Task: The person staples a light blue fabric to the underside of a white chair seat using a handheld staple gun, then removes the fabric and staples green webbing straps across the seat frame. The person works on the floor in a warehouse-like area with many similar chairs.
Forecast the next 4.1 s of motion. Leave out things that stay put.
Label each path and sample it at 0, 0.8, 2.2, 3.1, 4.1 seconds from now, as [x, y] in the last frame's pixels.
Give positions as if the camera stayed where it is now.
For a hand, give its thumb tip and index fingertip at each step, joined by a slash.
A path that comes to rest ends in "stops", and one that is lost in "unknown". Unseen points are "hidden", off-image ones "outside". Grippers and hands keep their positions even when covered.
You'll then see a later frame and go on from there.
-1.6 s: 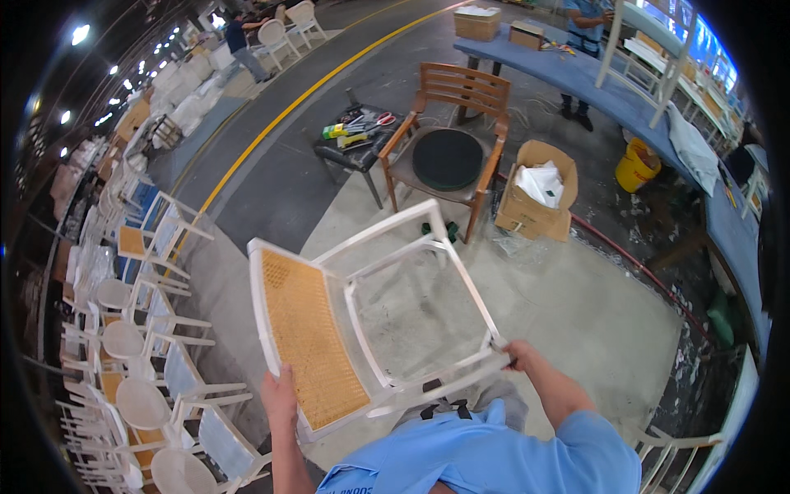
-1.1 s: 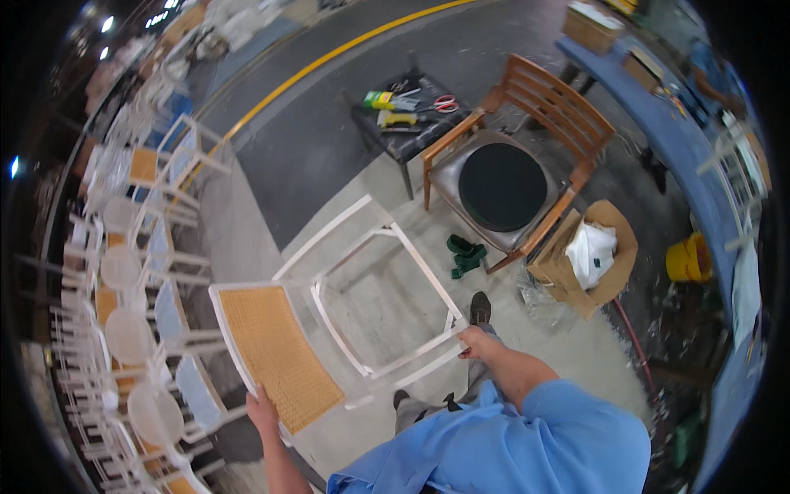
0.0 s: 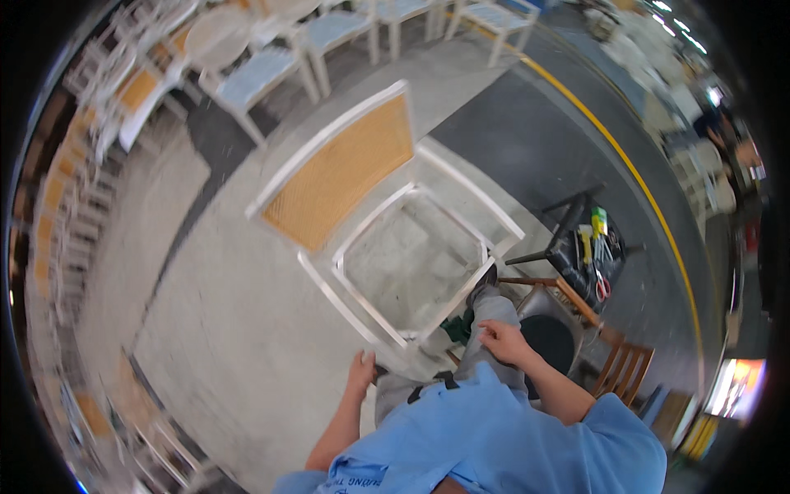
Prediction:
white cane-back armchair frame without webbing: [383, 228] [400, 242] [400, 267] [396, 246] [330, 308]
loose tangle of green webbing: [458, 329] [458, 329] [458, 334] [476, 312] [456, 302]
left hand: [376, 350]/[363, 348] [376, 346]/[363, 355] [374, 347]/[364, 352] [381, 349]/[356, 355] [332, 385]/[325, 389]
right hand: [479, 340]/[479, 328] [488, 328]/[483, 324] [464, 331]/[457, 332] [496, 305]/[489, 302] [428, 250]/[423, 242]

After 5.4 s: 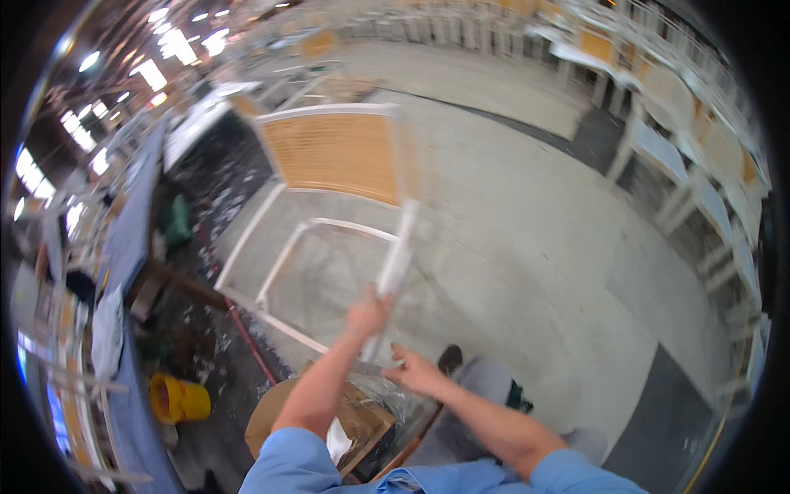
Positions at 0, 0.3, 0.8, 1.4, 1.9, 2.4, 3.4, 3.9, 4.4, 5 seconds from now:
white cane-back armchair frame without webbing: [327, 228] [315, 224] [310, 215] [299, 144] stops
left hand: [390, 294]/[367, 282] [364, 271]/[346, 265] [362, 273]/[339, 259] [499, 208]/[498, 212] [414, 117]/[416, 129] [389, 58]/[387, 66] [332, 38]/[333, 46] [325, 37]/[321, 39] [326, 37]/[324, 36] [315, 58]/[321, 57]
right hand: [383, 370]/[395, 344] [599, 406]/[615, 392] [588, 420]/[596, 407] [535, 194]/[544, 195] [551, 79]/[556, 73] [480, 74]/[483, 77] [413, 29]/[417, 33] [384, 17]/[384, 18] [337, 41]/[337, 44] [291, 71]/[288, 77]

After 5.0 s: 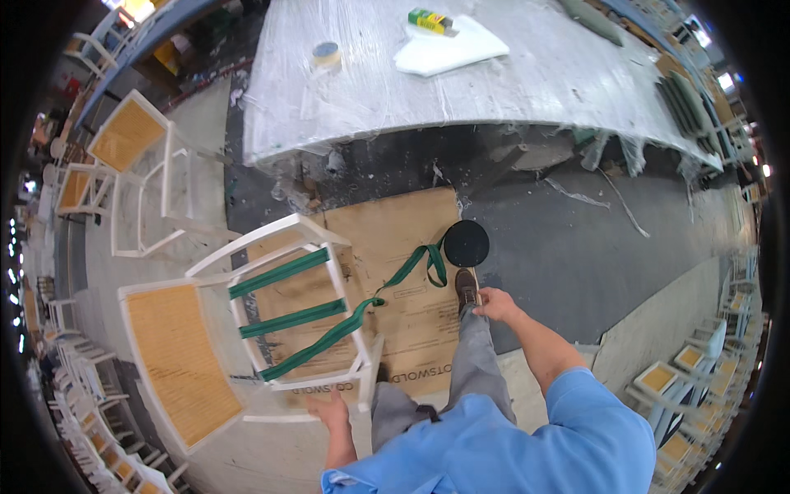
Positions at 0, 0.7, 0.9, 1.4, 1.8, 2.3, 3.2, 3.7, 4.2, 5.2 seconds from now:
white cane-back armchair with green webbing: [253, 333] [253, 333] [253, 333] [253, 333] [253, 333] [253, 333] [230, 322] [151, 392] [96, 384] [57, 298]
roll of green webbing: [465, 243] [466, 249] [469, 254] [481, 333] [445, 474] outside [178, 412] [125, 454] [85, 435] [40, 323]
left hand: [330, 384]/[301, 389] [333, 401]/[310, 414] [331, 402]/[308, 416] [350, 385]/[324, 402] [460, 486]/[428, 469] outside [163, 414]/[166, 402] [118, 460]/[120, 454] [81, 444]/[81, 441] [35, 327]/[37, 327]
right hand: [472, 313]/[479, 292] [464, 241]/[458, 223] [472, 249]/[462, 233] [491, 336]/[475, 339] [461, 474]/[441, 471] [360, 396]/[375, 386] [357, 389]/[359, 386] [252, 429]/[258, 426] [139, 369]/[148, 368] [81, 274]/[87, 276]

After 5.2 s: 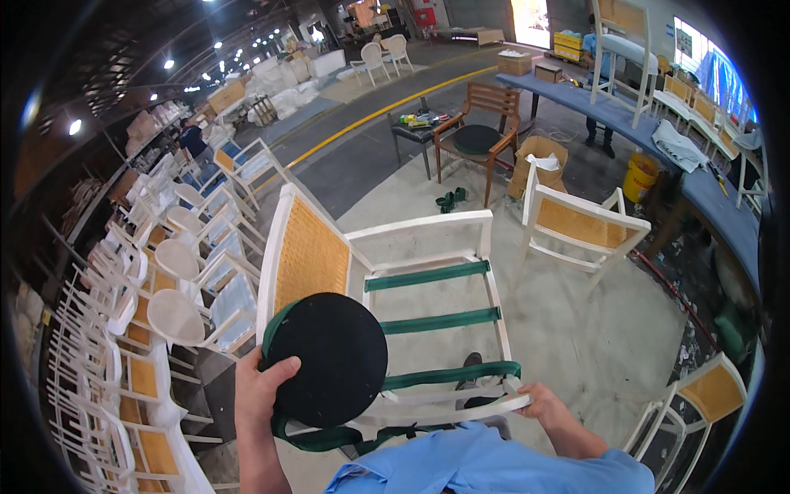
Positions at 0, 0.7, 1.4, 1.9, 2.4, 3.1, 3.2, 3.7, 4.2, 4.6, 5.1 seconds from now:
white cane-back armchair with green webbing: [389, 303] [366, 198] [371, 187] [376, 192] [376, 192] [376, 192] [376, 192] [376, 192] [376, 192] [374, 188] [386, 181]
roll of green webbing: [323, 359] [338, 164] [349, 166] [418, 142] [444, 110] [416, 131] [416, 145] [453, 177] [462, 163] stops
left hand: [296, 363]/[291, 344] [320, 181]/[314, 187] [338, 181]/[330, 186] [418, 152]/[413, 162] [460, 130]/[453, 139] [445, 144]/[441, 161] [447, 160]/[442, 173] [467, 176]/[461, 187] [449, 197]/[457, 209] [434, 195]/[436, 198] [442, 175]/[445, 178]
right hand: [518, 388]/[511, 389] [460, 220]/[457, 226] [441, 197]/[444, 205] [474, 139]/[477, 142] [454, 123]/[434, 133] [417, 126]/[407, 134] [414, 140]/[405, 148] [458, 175]/[456, 187] [445, 179]/[440, 193] [397, 182]/[400, 189] [403, 175]/[405, 180]

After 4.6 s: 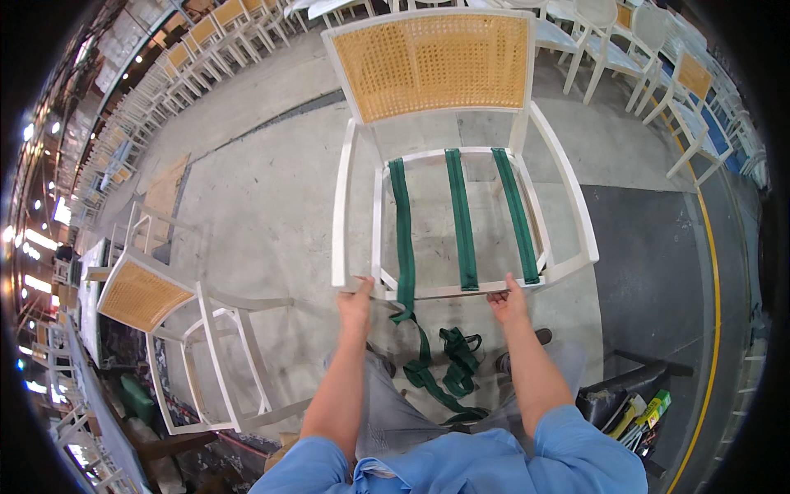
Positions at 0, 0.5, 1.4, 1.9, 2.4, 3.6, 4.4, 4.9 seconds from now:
white cane-back armchair with green webbing: [457, 173] [462, 203] [475, 213] stops
left hand: [372, 277]/[366, 278] [405, 334]/[396, 334] [444, 344]/[441, 349] [454, 387]/[446, 396] [430, 342]/[447, 352] [419, 363]/[411, 357] [379, 323]/[382, 320] [417, 318]/[423, 324]
right hand: [510, 270]/[500, 274] [524, 296]/[517, 299] [482, 357]/[478, 355] [429, 357]/[441, 362] [437, 357]/[438, 356] [443, 315]/[437, 323] [438, 337]/[434, 342] [437, 333]/[433, 337]

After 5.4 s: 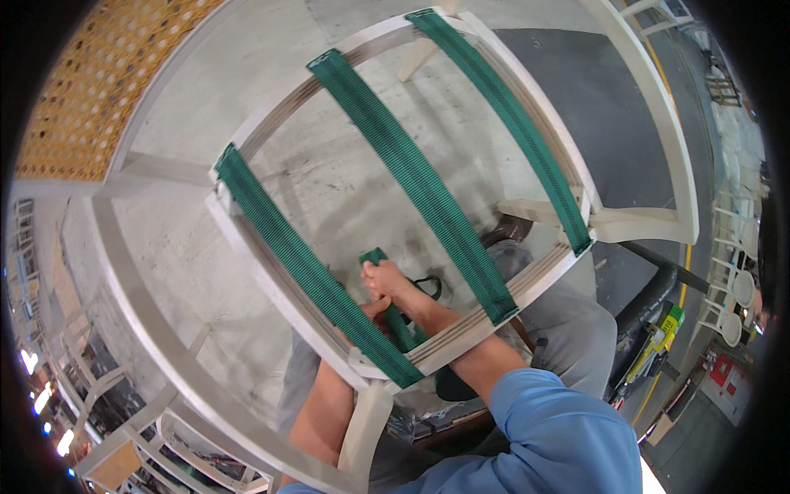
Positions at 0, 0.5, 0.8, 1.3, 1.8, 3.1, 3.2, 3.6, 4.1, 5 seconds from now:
yellow pneumatic staple gun: [652, 348] [652, 348] [652, 348] [647, 337] [594, 382] [465, 346] [466, 348] [578, 375] [603, 427] [489, 328]
left hand: [384, 299]/[392, 308] [369, 257]/[378, 267] [380, 229]/[387, 241] [358, 259]/[373, 256] [400, 223]/[414, 222] [405, 225]/[419, 223] [409, 225]/[422, 222] [391, 273]/[393, 266] [449, 319]/[434, 299] [374, 273]/[384, 212]
right hand: [361, 259]/[361, 275] [374, 225]/[361, 249] [578, 319]/[568, 308] [638, 346]/[643, 334] [565, 403]/[593, 336] [447, 368]/[455, 315] [446, 367]/[456, 316] [544, 396]/[571, 321] [575, 447]/[599, 387] [457, 333]/[469, 309]

